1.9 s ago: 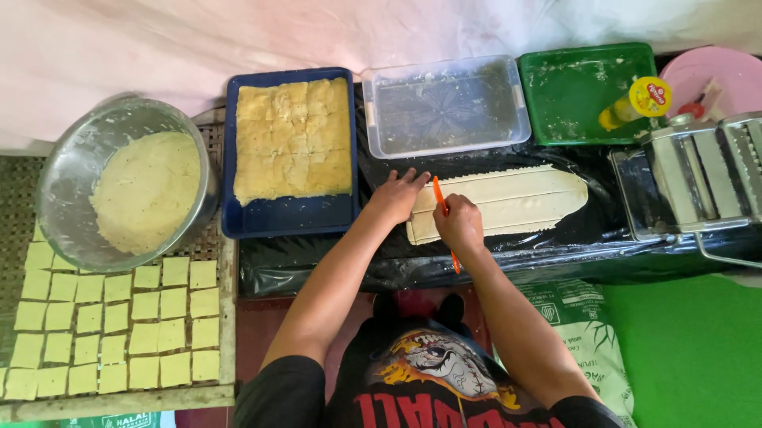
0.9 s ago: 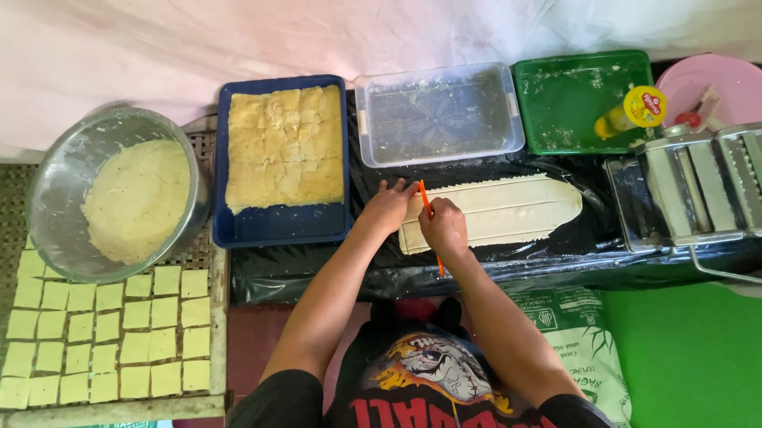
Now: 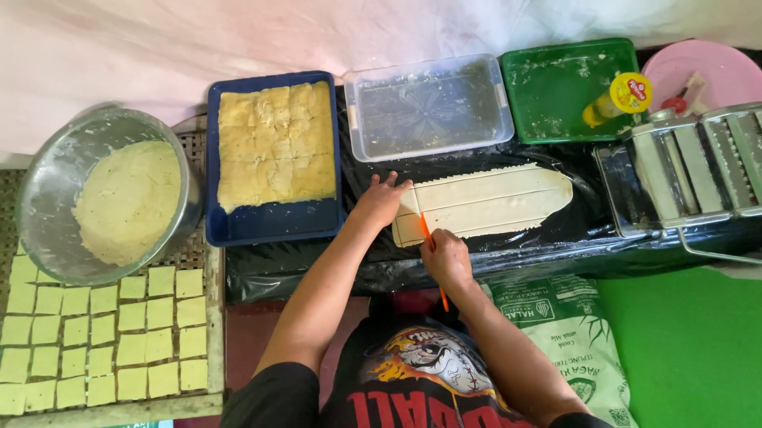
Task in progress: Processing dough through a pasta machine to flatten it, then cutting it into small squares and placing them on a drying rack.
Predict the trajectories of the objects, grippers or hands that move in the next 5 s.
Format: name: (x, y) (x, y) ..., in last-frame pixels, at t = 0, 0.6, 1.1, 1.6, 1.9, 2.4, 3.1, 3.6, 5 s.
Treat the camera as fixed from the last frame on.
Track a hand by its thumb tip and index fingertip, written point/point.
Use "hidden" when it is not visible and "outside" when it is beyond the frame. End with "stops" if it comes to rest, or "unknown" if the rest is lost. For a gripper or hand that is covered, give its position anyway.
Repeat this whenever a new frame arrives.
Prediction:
orange plastic spatula: (435, 260) (456, 226) (453, 219) (453, 219) (452, 218) (456, 242) (478, 218) (471, 217) (499, 233)
left hand: (390, 198)/(411, 181) (410, 194)/(433, 175) (417, 191)/(436, 172) (415, 190)/(435, 172) (419, 190)/(436, 172) (415, 188)/(435, 174) (429, 185)/(449, 168) (432, 185)/(450, 168) (440, 182)/(462, 169)
right hand: (427, 241)/(434, 244) (449, 205)/(456, 209) (446, 200)/(453, 205) (447, 198)/(452, 203) (446, 197)/(453, 203) (450, 221)/(456, 226) (471, 198)/(477, 202) (462, 196)/(469, 200) (491, 212)/(497, 216)

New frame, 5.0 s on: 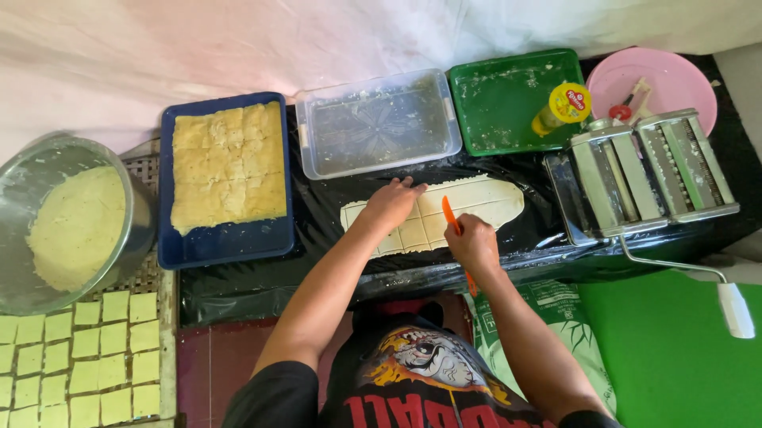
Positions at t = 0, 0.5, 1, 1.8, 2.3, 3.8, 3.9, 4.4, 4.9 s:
orange plastic spatula: (460, 246) (449, 224) (449, 224) (480, 251) (471, 220) (497, 217) (495, 217) (494, 213) (500, 234)
left hand: (403, 198)/(424, 184) (412, 194)/(431, 178) (413, 194)/(430, 178) (421, 193)/(439, 180) (437, 186)/(452, 176) (450, 184)/(471, 170) stops
right hand: (450, 226)/(457, 229) (440, 204)/(446, 207) (441, 204)/(447, 208) (470, 230)/(478, 235) (463, 199)/(469, 202) (489, 196)/(497, 200) (487, 195)/(494, 198) (486, 192)/(493, 197) (493, 213)/(500, 217)

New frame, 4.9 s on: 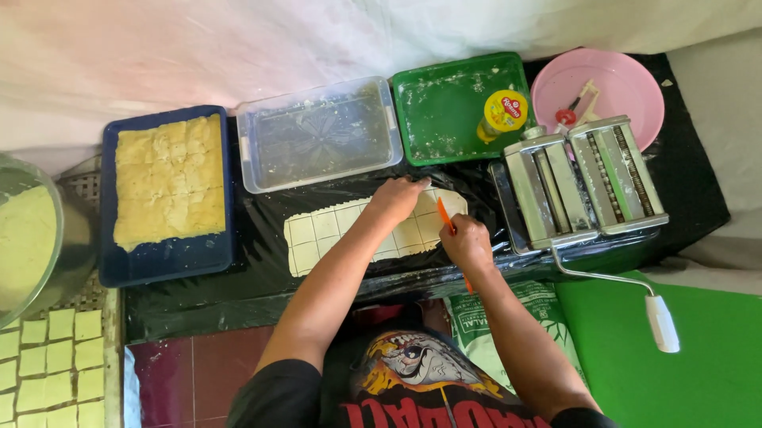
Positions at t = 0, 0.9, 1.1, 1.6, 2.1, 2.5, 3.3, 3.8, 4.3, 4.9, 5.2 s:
orange plastic spatula: (455, 245) (489, 204) (468, 192) stops
rounded dough offcut: (456, 204) hidden hidden (438, 216) (410, 220) (294, 150) stops
long thin dough strip: (359, 213) (359, 213) (359, 213) (359, 213) (359, 213) (359, 213) (348, 199) (344, 200) (342, 198) (331, 203) (244, 214)
left hand: (407, 193)/(428, 179) (349, 232)/(366, 219) (330, 245)/(338, 240) (324, 235)/(317, 238) (299, 246)/(299, 242) (289, 252)/(291, 249) (294, 241)/(295, 238) (291, 242)/(292, 238) (301, 237)/(302, 234) (292, 239)/(292, 236) (294, 219)/(286, 193)
right hand: (447, 225)/(454, 229) (470, 198)/(473, 177) (453, 207)/(452, 199) (440, 211)/(445, 202) (419, 215)/(420, 206) (366, 152)/(369, 145) (427, 181)/(437, 182) (427, 178)/(426, 179) (408, 175)/(413, 173) (388, 182)/(388, 181) (291, 197)/(298, 194)

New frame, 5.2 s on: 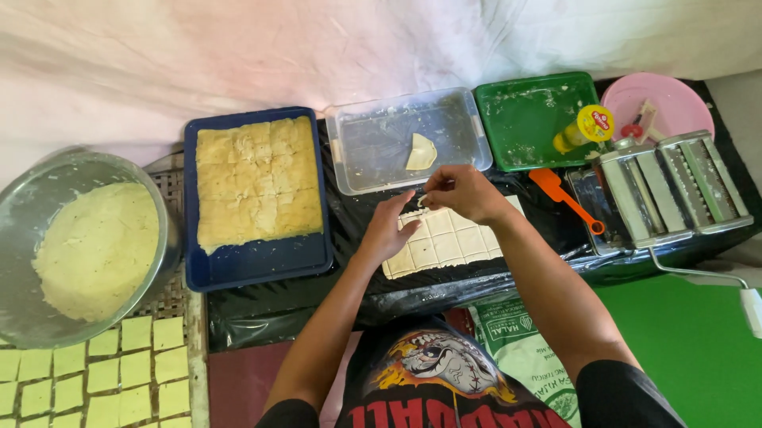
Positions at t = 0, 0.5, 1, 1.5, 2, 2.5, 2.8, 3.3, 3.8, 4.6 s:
long thin dough strip: (421, 204) (431, 207) (427, 210) (396, 203) (418, 160) stops
short dough scrap: hidden hidden hidden hidden hidden (390, 221) (389, 220) (390, 221) (406, 162) (410, 149)
left hand: (417, 220)/(413, 194) (413, 216)/(414, 206) (400, 228)/(401, 219) (400, 213)/(397, 198) (404, 216)/(420, 206) (377, 218)/(379, 219) (370, 228)/(372, 226) (371, 233)/(377, 229) (378, 232)/(386, 228) (375, 244)/(378, 240)
right hand: (429, 196)/(431, 194) (455, 196)/(459, 194) (452, 205)/(463, 202) (405, 193)/(406, 197) (430, 164)/(427, 147) (414, 210)/(414, 206) (395, 215)/(397, 215) (397, 216)/(401, 215) (404, 176)/(402, 171) (473, 226)/(471, 219)

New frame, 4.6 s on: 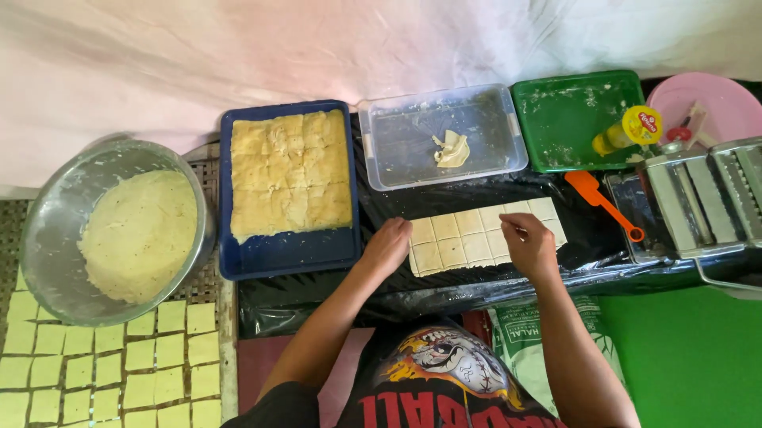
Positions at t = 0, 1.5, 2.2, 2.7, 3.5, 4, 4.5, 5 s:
pale dough square: (543, 208) (543, 208) (548, 209) (556, 212) (510, 234) (509, 243) (503, 251) (494, 266)
pale dough square: (556, 232) (556, 232) (556, 232) (556, 232) (556, 232) (545, 226) (551, 229) (535, 231)
left hand: (401, 236)/(404, 232) (463, 244)/(467, 235) (496, 239)/(502, 232) (535, 213)/(538, 191) (477, 206)/(513, 215) (476, 217)/(512, 224) (472, 226)/(506, 231) (464, 240)/(497, 245)
right hand: (505, 223)/(503, 215) (553, 201)/(555, 191) (551, 202)/(559, 198) (565, 208)/(566, 196) (557, 222)/(557, 211) (546, 217)/(554, 208) (554, 224)/(552, 217) (534, 228)/(534, 207)

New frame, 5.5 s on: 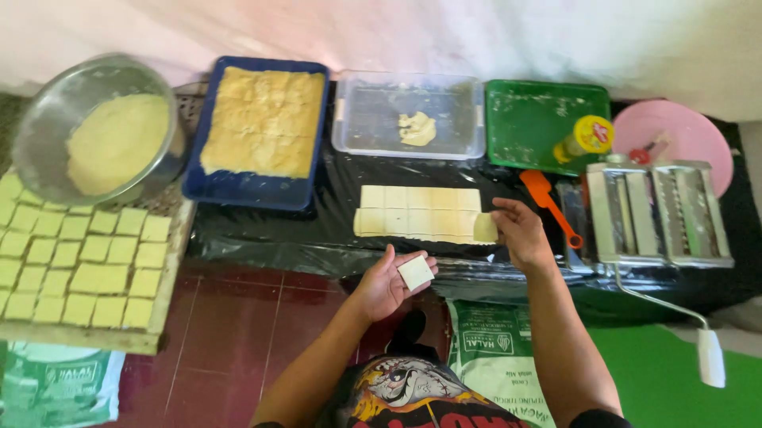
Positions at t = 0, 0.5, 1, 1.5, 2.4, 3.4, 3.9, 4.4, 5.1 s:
pale dough square: (416, 273) (278, 342) (106, 383) (10, 358) outside (9, 226) (39, 216) outside outside
pale dough square: (485, 227) (295, 290) (86, 309) (15, 249) outside outside stops
left hand: (387, 242)/(424, 251) (233, 339)/(278, 319) (45, 406)/(92, 362) outside outside outside outside outside (148, 246)/(172, 262)
right hand: (495, 213)/(495, 201) (298, 277)/(291, 258) (83, 300)/(72, 286) outside outside outside/(7, 221) (25, 214)/(34, 209) outside (234, 283)/(243, 293)

